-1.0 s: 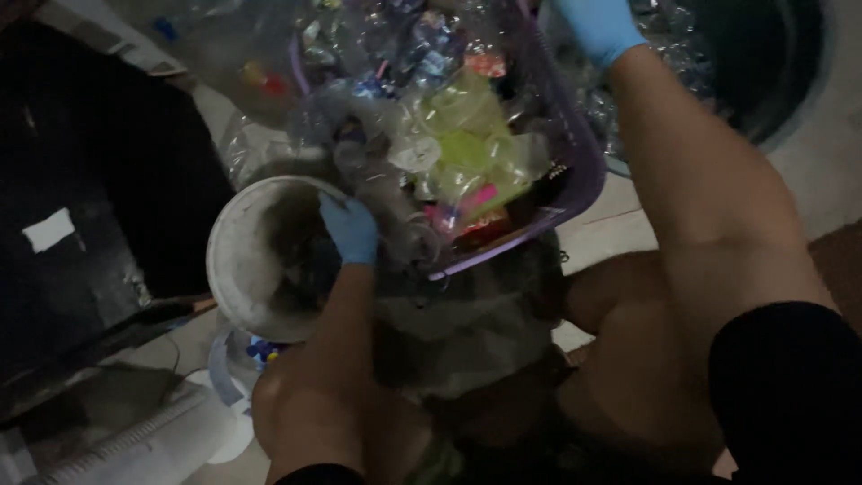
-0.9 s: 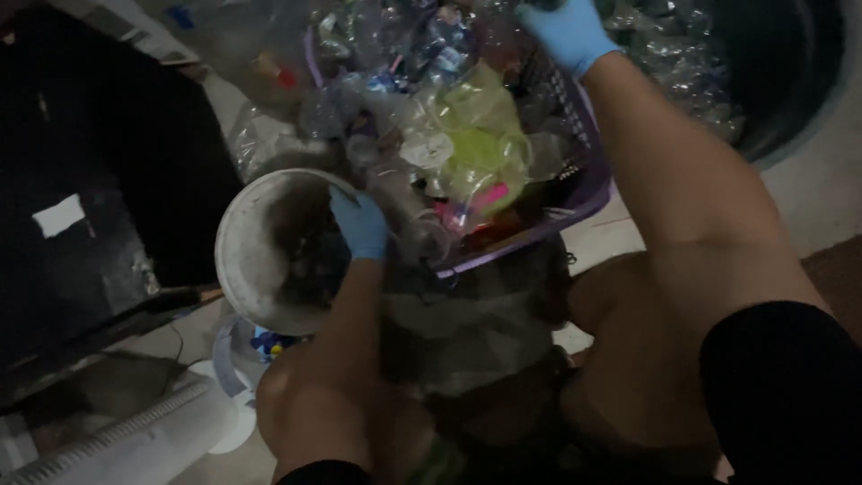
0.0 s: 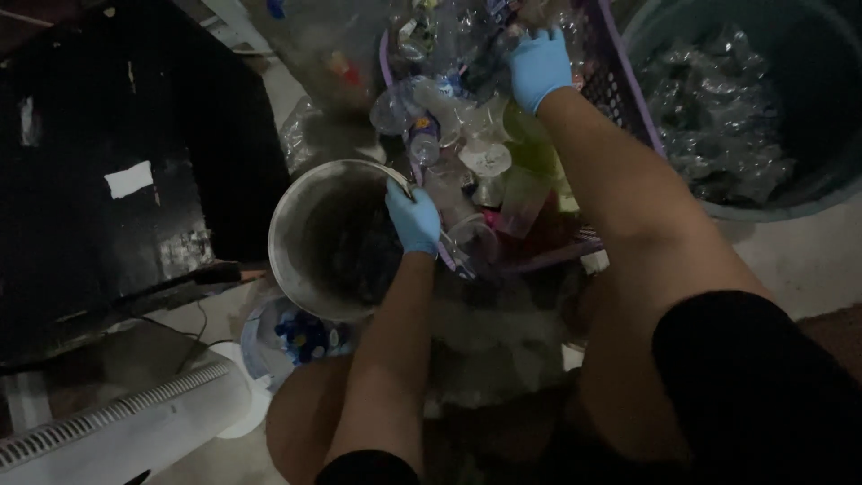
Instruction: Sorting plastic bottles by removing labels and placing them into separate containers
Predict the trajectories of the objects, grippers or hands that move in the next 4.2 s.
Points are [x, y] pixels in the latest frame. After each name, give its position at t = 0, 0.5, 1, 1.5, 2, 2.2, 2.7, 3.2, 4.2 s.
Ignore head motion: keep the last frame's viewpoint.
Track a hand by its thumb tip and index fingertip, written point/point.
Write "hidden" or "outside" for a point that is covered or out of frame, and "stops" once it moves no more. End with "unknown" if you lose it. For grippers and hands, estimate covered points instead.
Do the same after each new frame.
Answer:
clear plastic bottle with blue label: hidden [501, 85] [439, 224] [399, 194] [440, 180] [443, 183] [456, 208] [429, 230] [355, 218]
left hand: [411, 188]/[398, 176] [399, 195]/[382, 187] [473, 280]/[422, 197] [436, 259]/[406, 211] [476, 244]/[456, 208] [471, 246]/[457, 214] [488, 282]/[482, 247] [456, 224]/[442, 204] [354, 204]/[352, 192]
right hand: [527, 76]/[515, 65] [555, 59]/[526, 31] [484, 220]/[427, 214] [425, 222]/[428, 165] [417, 170]/[433, 147] [421, 172]/[436, 149] [431, 185]/[443, 160] [410, 213]/[415, 179] [474, 267]/[477, 241]

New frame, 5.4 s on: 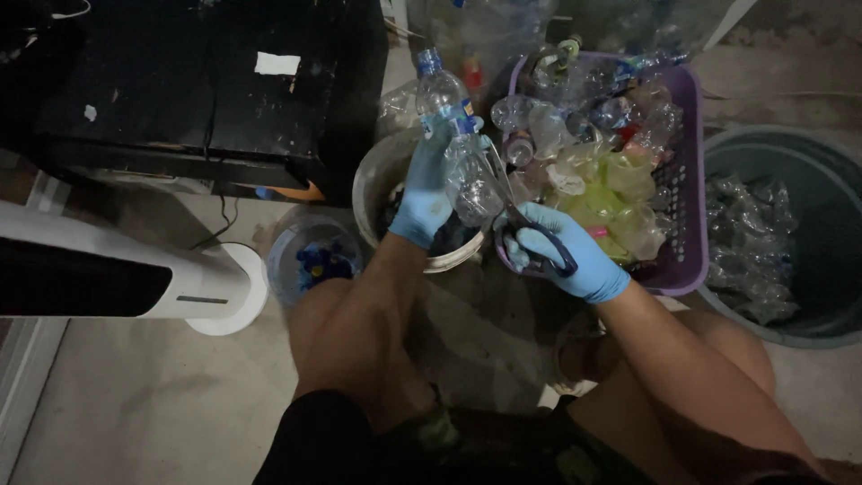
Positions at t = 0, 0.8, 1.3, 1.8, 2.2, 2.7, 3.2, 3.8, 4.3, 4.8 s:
clear plastic bottle with blue label: [455, 139] [467, 146] [454, 141] [465, 147] [463, 146] [462, 146] [425, 139] [440, 148] [441, 151] [446, 154]
dark-handled scissors: [516, 218] [515, 219] [516, 222] [513, 220] [509, 219] [509, 222] [540, 223] [524, 248] [514, 240] [514, 243]
left hand: [452, 123]/[465, 116] [447, 138]/[457, 127] [443, 130]/[445, 114] [471, 136]/[464, 117] [458, 134]/[451, 112] [458, 136]/[452, 112] [411, 122]/[425, 123] [426, 127]/[434, 119] [430, 130]/[427, 120] [438, 134]/[446, 130]
right hand: [518, 232]/[504, 228] [509, 233]/[495, 232] [516, 237]/[499, 236] [504, 240]/[498, 240] [495, 238]/[495, 231] [493, 236]/[497, 232] [522, 232]/[531, 220] [524, 253]/[533, 249] [524, 252]/[526, 244] [534, 248]/[534, 251]

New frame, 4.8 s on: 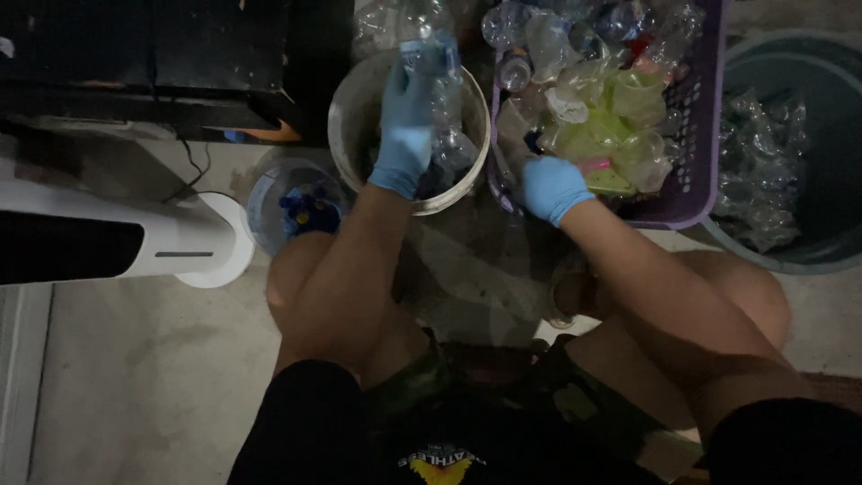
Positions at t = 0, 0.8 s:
clear plastic bottle with blue label: [434, 78] [542, 107]
left hand: [423, 53]/[432, 48] [543, 131]/[518, 78]
right hand: [534, 184]/[534, 188] [549, 95]/[551, 87]

